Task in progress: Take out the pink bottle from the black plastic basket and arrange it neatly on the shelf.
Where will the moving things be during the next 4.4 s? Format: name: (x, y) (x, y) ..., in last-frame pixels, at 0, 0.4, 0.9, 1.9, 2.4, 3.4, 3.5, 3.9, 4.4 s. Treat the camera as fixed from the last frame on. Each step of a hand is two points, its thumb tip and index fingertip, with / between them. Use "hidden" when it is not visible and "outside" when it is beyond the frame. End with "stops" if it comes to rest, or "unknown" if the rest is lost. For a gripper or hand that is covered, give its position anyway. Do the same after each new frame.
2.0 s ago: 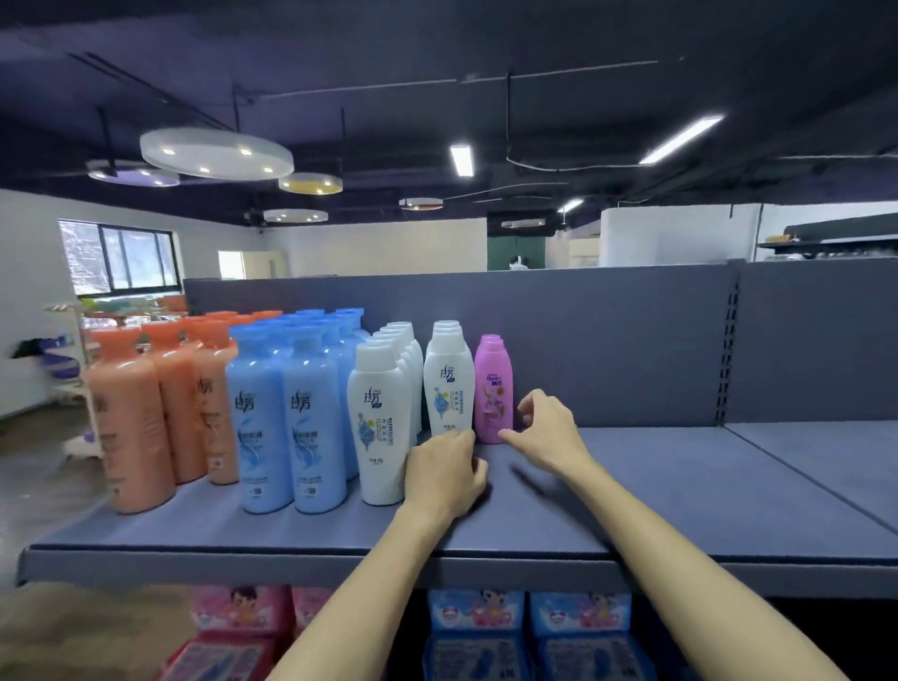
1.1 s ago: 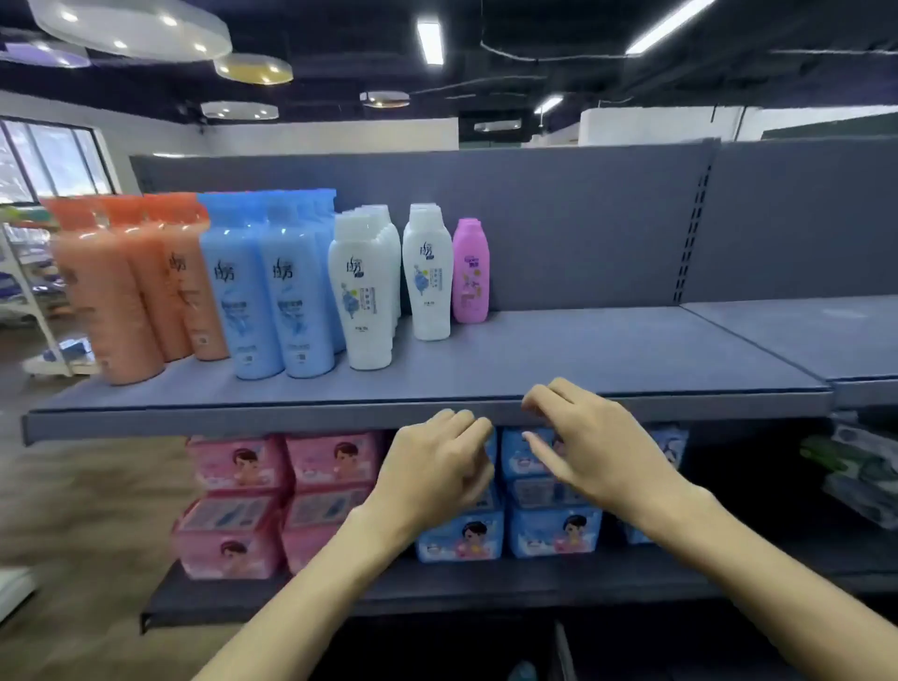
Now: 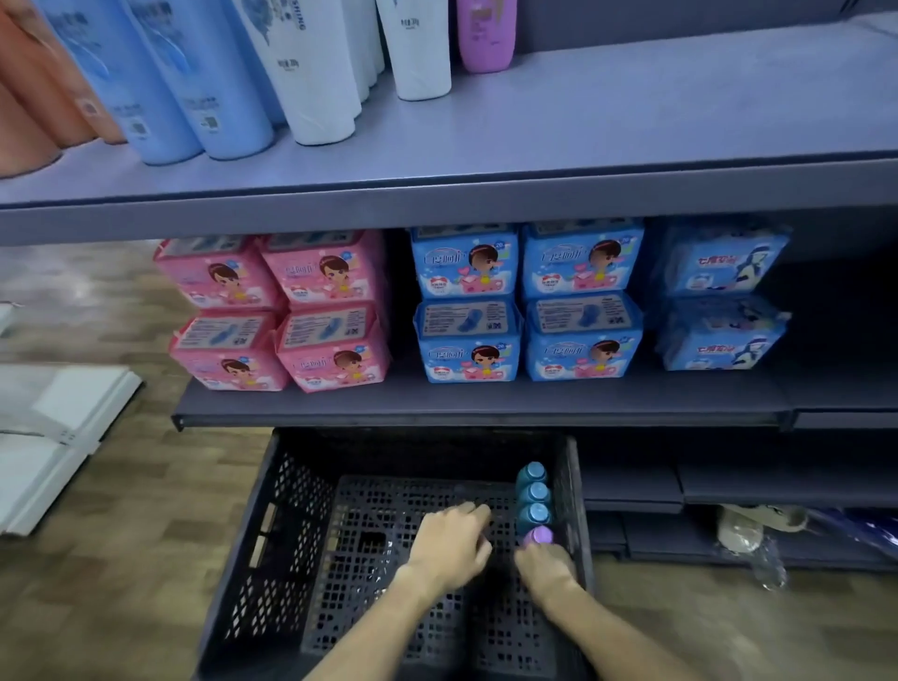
pink bottle: (517, 582) (516, 576) (515, 569) (526, 370) outside (534, 27) (531, 23) (509, 16) (494, 13)
left hand: (486, 535)/(481, 528) (484, 548)/(478, 537) (475, 556)/(467, 545) (491, 372)/(483, 365) (530, 6)/outside (472, 65)/(457, 59) (476, 65)/(461, 60) (477, 54)/(458, 47) (472, 63)/(456, 59)
right hand: (537, 556)/(526, 549) (538, 559)/(533, 556) (532, 568)/(529, 566) (526, 366)/(534, 312) outside (537, 69)/outside (534, 64)/outside (500, 46)/(522, 2) (488, 44)/(517, 12)

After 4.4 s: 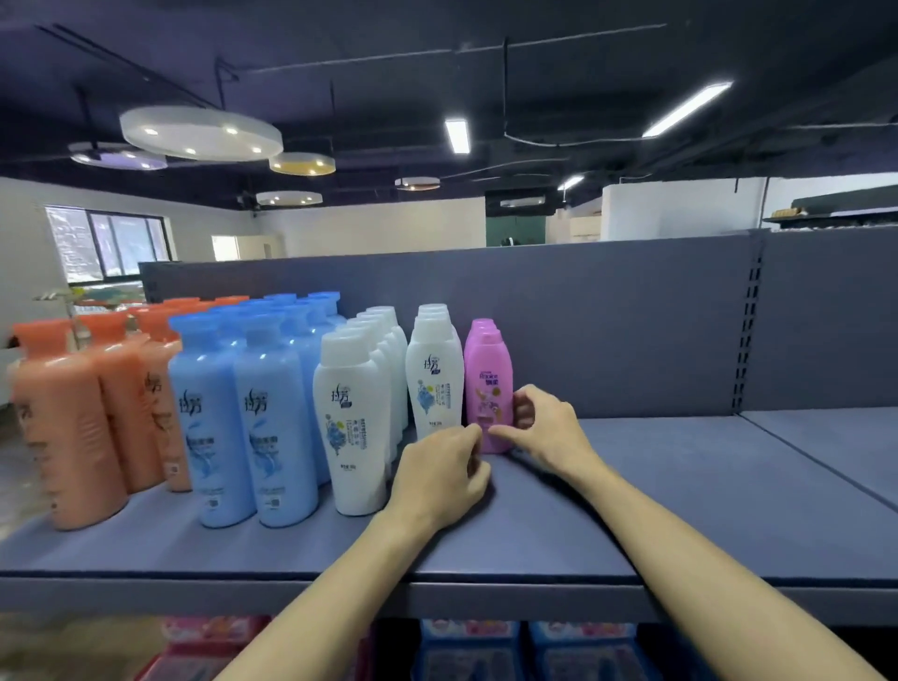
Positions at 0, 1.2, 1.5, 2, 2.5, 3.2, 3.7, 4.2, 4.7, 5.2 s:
left hand: (481, 460)/(469, 455) (473, 493)/(457, 487) (464, 505)/(451, 501) (492, 533)/(479, 527) outside outside outside outside outside outside
right hand: (490, 435)/(510, 415) (534, 469)/(555, 456) (539, 475)/(558, 460) (569, 513)/(581, 488) outside outside outside outside outside outside

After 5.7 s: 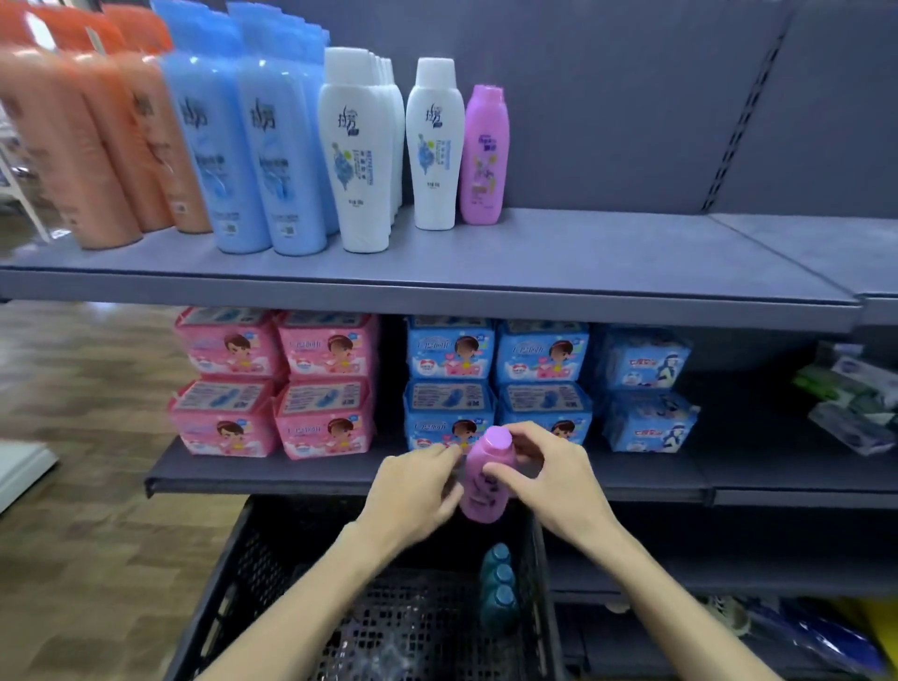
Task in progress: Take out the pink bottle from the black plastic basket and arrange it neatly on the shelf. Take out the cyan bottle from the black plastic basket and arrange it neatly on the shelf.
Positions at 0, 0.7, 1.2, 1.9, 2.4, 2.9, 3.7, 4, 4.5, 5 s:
pink bottle: (488, 476) (511, 244) (522, 189) (507, 169) (492, 166) stops
left hand: (460, 486)/(456, 467) (472, 257)/(464, 253) (478, 210)/(473, 204) (467, 212)/(456, 209) (463, 210)/(452, 210) (463, 210)/(452, 210) (463, 208)/(451, 209) (461, 208)/(453, 205) (455, 257)/(446, 252) (436, 526)/(436, 515)
right hand: (489, 472)/(493, 442) (515, 199)/(518, 169) (522, 146)/(532, 115) (489, 231)/(507, 206) (481, 226)/(500, 193) (486, 229)/(507, 198) (482, 208)/(511, 192) (490, 194)/(517, 173) (527, 249)/(531, 221) (497, 517)/(499, 497)

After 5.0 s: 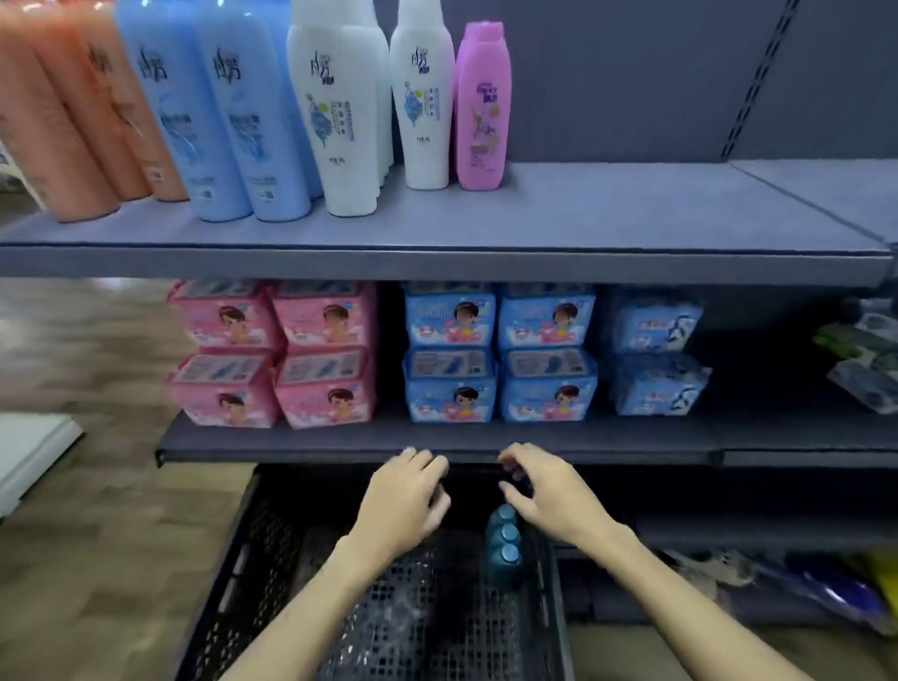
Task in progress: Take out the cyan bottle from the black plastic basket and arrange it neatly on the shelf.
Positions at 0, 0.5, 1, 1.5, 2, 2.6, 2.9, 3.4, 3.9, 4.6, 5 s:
cyan bottle: (504, 564) hidden hidden hidden hidden (477, 563) (485, 515) (502, 413) (582, 288) (628, 121) (617, 120)
left hand: (438, 496)/(437, 485) (451, 573)/(446, 564) (443, 586)/(436, 575) (462, 603)/(454, 588) (454, 615)/(452, 605) (452, 603)/(447, 598) (461, 547)/(454, 540) (459, 452)/(451, 436) (511, 312)/(499, 303) (562, 171)/(554, 162) (552, 166)/(538, 163)
right hand: (499, 485)/(501, 466) (506, 562)/(493, 537) (503, 538)/(493, 534) (498, 534)/(491, 538) (498, 542)/(493, 548) (502, 557)/(491, 556) (508, 517)/(498, 499) (495, 413)/(503, 380) (562, 274)/(561, 232) (605, 173)/(607, 141) (594, 215)/(585, 173)

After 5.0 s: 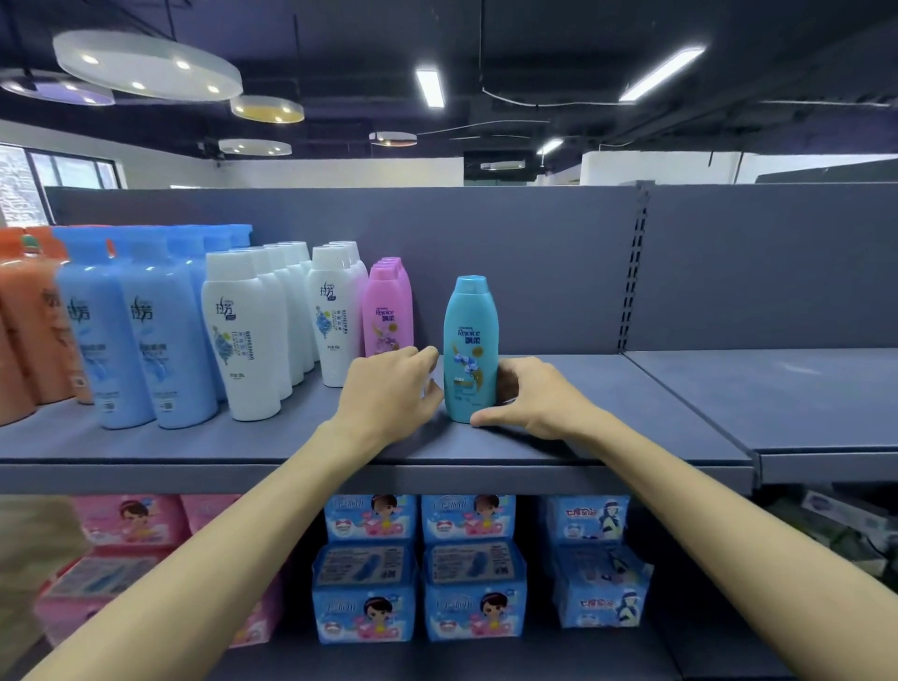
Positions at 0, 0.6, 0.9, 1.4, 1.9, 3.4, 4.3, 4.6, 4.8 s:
cyan bottle: (470, 350) (465, 336) (462, 330) (450, 319) (440, 309) (437, 318) stops
left hand: (433, 378)/(421, 375) (430, 378)/(416, 376) (427, 375)/(416, 373) (419, 373)/(410, 371) (418, 374)/(410, 371) (436, 424)/(437, 411) outside outside outside
right hand: (471, 422)/(467, 381) (467, 400)/(470, 371) (464, 390)/(469, 364) (449, 375)/(462, 344) (432, 360)/(454, 338) (482, 435)/(491, 399) outside outside outside

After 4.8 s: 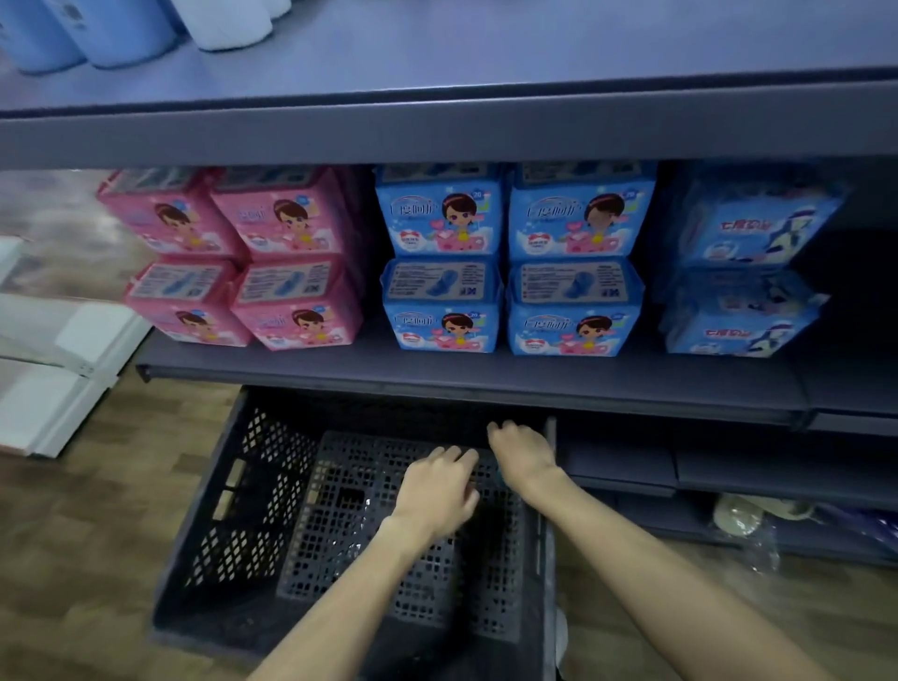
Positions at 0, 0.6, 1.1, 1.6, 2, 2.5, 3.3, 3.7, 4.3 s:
cyan bottle: hidden hidden hidden (480, 464) (483, 447) (465, 398) outside hidden outside
left hand: (475, 480)/(473, 460) (445, 518)/(440, 494) (443, 529)/(441, 504) (437, 498)/(434, 477) (456, 450)/(453, 427) (445, 375)/(451, 343) outside outside outside
right hand: (521, 458)/(500, 426) (506, 451)/(497, 448) (505, 461)/(502, 460) (513, 456)/(504, 443) (497, 447)/(508, 417) (494, 378)/(512, 333) outside outside outside

